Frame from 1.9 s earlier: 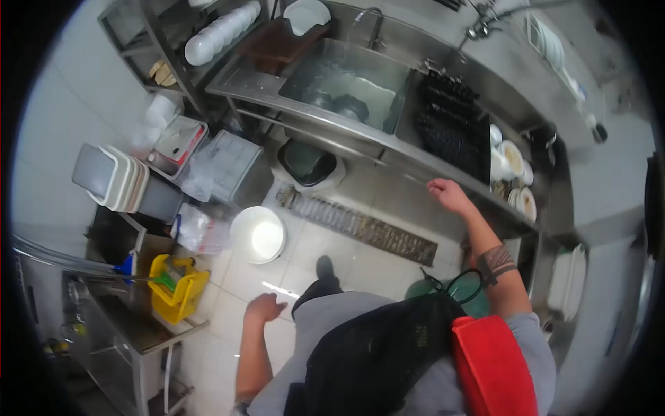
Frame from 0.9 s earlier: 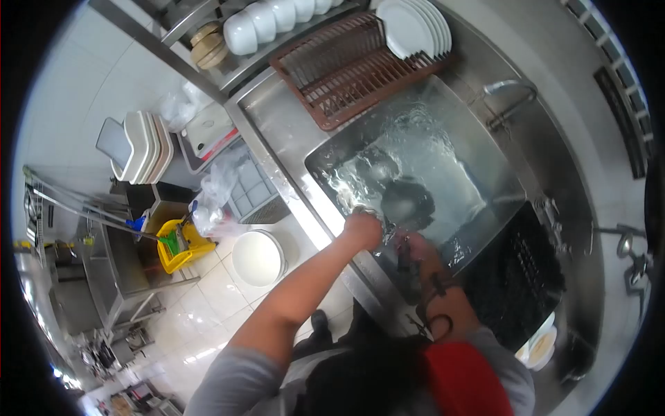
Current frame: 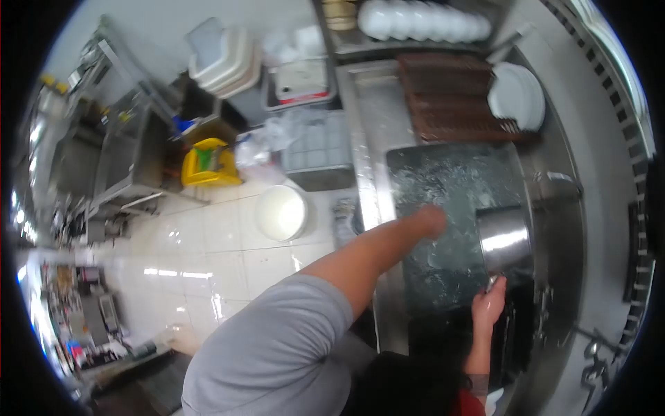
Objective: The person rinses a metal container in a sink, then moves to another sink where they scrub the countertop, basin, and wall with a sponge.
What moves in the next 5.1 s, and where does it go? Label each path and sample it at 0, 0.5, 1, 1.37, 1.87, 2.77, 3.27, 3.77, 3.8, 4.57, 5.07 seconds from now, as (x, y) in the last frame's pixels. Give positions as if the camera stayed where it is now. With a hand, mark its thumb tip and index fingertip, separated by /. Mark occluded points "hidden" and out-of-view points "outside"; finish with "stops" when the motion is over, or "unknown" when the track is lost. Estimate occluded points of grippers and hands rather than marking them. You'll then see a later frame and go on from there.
steel saucepan with handle: (503, 239) (465, 221) (427, 213) (427, 213) (449, 195) (472, 176) (487, 194) (443, 220) (439, 222) (253, 128) (416, 120)
left hand: (430, 232)/(432, 226) (221, 270)/(220, 268) (208, 342)/(212, 344) (163, 283)/(167, 281) (198, 309)/(199, 308) (231, 332)/(234, 332) (250, 342)/(253, 342) (243, 355)/(246, 355) (243, 358)/(245, 357) (257, 394)/(260, 392) (259, 391)/(261, 389)
right hand: (484, 291)/(497, 278) (461, 260)/(471, 253) (381, 210)/(387, 210) (361, 253)/(376, 250) (430, 257)/(440, 268) (449, 193)/(445, 195) (491, 232)/(502, 228) (445, 231)/(448, 239) (440, 234)/(445, 242) (264, 189)/(269, 203) (415, 200)/(427, 175)

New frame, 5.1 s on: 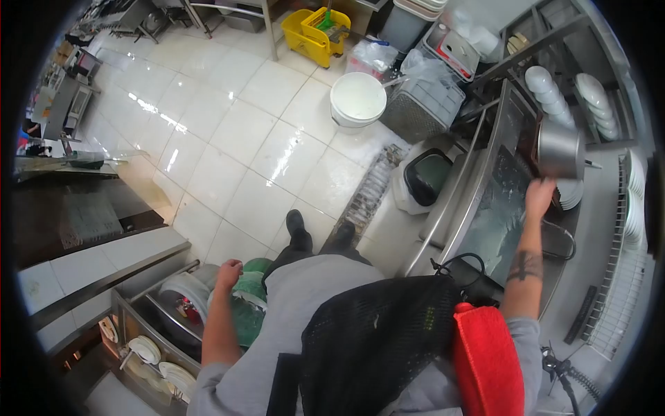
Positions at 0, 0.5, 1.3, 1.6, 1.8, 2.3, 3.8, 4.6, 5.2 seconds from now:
steel saucepan with handle: (561, 151) (494, 227) (545, 104) (544, 48) (568, 72) (495, 238) (577, 88) (497, 234) (551, 114)
left hand: (241, 264)/(242, 263) (250, 268)/(248, 267) (251, 280)/(251, 278) (248, 289)/(249, 288) (245, 279)/(246, 278) (242, 275)/(240, 273) (254, 280)/(256, 278) (258, 254)/(257, 249) (253, 274)/(254, 271)
right hand: (538, 178)/(549, 173) (483, 232)/(483, 235) (534, 126)/(540, 135) (531, 83)/(533, 85) (550, 115)/(559, 112) (481, 244)/(478, 246) (558, 127)/(569, 118) (491, 246)/(493, 253) (545, 143)/(551, 151)

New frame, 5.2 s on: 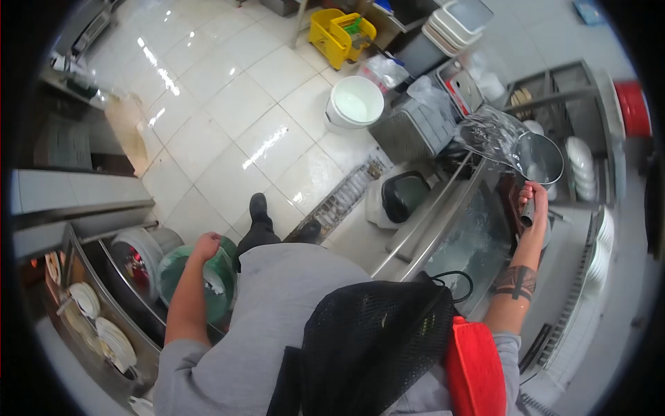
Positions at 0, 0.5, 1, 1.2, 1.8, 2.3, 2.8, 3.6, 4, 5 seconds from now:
steel saucepan with handle: (538, 159) (558, 95) (478, 268) (458, 247) (538, 204) (541, 110) (536, 221) (489, 243) (531, 175) (525, 215)
left hand: (218, 242)/(219, 240) (214, 262)/(216, 262) (213, 243)/(214, 239) (213, 234)/(213, 226) (219, 252)/(220, 248) (219, 266)/(219, 263) (215, 259)/(217, 255) (214, 236)/(216, 231) (213, 245)/(215, 242) (210, 258)/(213, 254)
right hand: (527, 181)/(532, 188) (538, 130)/(544, 128) (458, 267)/(455, 270) (447, 248)/(448, 253) (523, 218)/(525, 229) (526, 129)/(527, 137) (509, 225)/(514, 227) (472, 250)/(471, 257) (518, 191)/(522, 199) (499, 224)/(505, 225)

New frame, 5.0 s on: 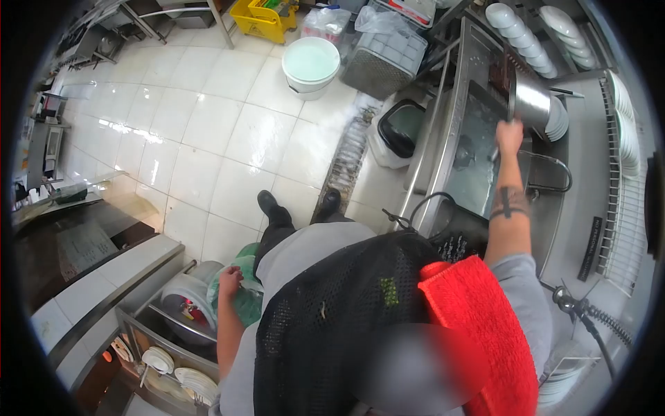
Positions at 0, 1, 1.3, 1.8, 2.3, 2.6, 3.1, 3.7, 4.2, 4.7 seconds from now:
steel saucepan with handle: (529, 102) (510, 90) (482, 25) outside (487, 62) (500, 161) (479, 151) (514, 93) (514, 86) (513, 80)
left hand: (238, 272)/(240, 268) (256, 240)/(258, 232) (262, 235)/(267, 224) (307, 283)/(350, 221) (242, 274)/(261, 267) (133, 302)/(187, 272) (203, 343)/(281, 281) (147, 320)/(208, 305) unknown
right hand: (504, 121)/(511, 120) (501, 111)/(507, 120) (478, 44)/(487, 49) outside/(454, 0) (490, 102)/(493, 99) (477, 172)/(479, 173) (467, 155)/(470, 161) (514, 61)/(518, 69) unknown

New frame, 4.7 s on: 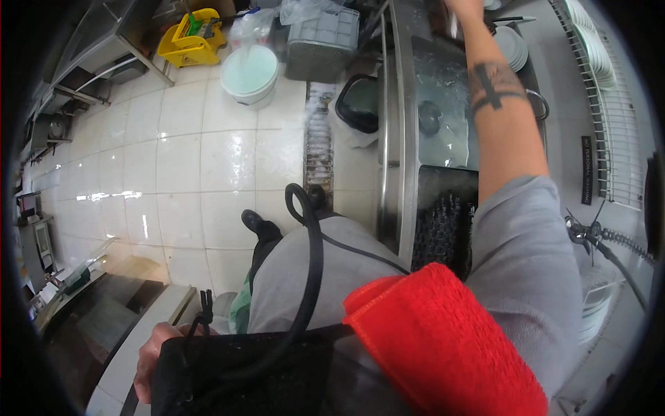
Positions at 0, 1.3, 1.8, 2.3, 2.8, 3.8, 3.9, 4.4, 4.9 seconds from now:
steel saucepan with handle: (453, 23) hidden hidden (441, 13) (440, 128) hidden hidden hidden hidden
white paper scrap: hidden hidden hidden hidden hidden hidden (183, 236) (183, 236) (185, 253)

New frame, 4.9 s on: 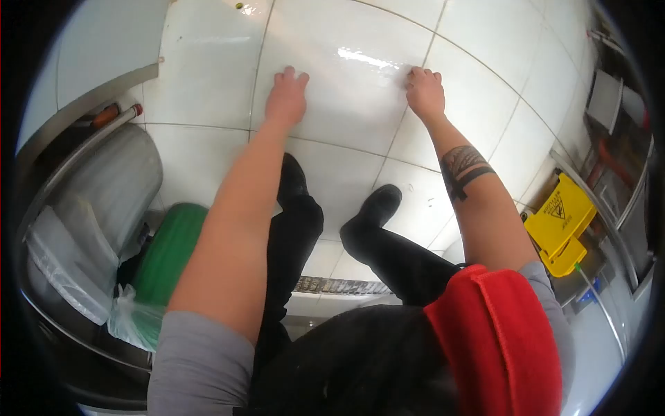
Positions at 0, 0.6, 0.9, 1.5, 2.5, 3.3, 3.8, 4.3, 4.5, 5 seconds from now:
white paper scrap: (242, 163) (181, 293) (159, 371) hidden hidden hidden hidden hidden hidden hidden
round metal container: hidden hidden hidden hidden (637, 283) (637, 283) hidden (646, 232) stops
left hand: (296, 90)/(302, 72) (185, 302)/(173, 287) (163, 379)/(150, 374) (196, 411)/(180, 408) outside unknown
right hand: (412, 84)/(413, 73) (427, 155)/(426, 147) (392, 135)/(399, 128) (170, 370)/(154, 378) unknown

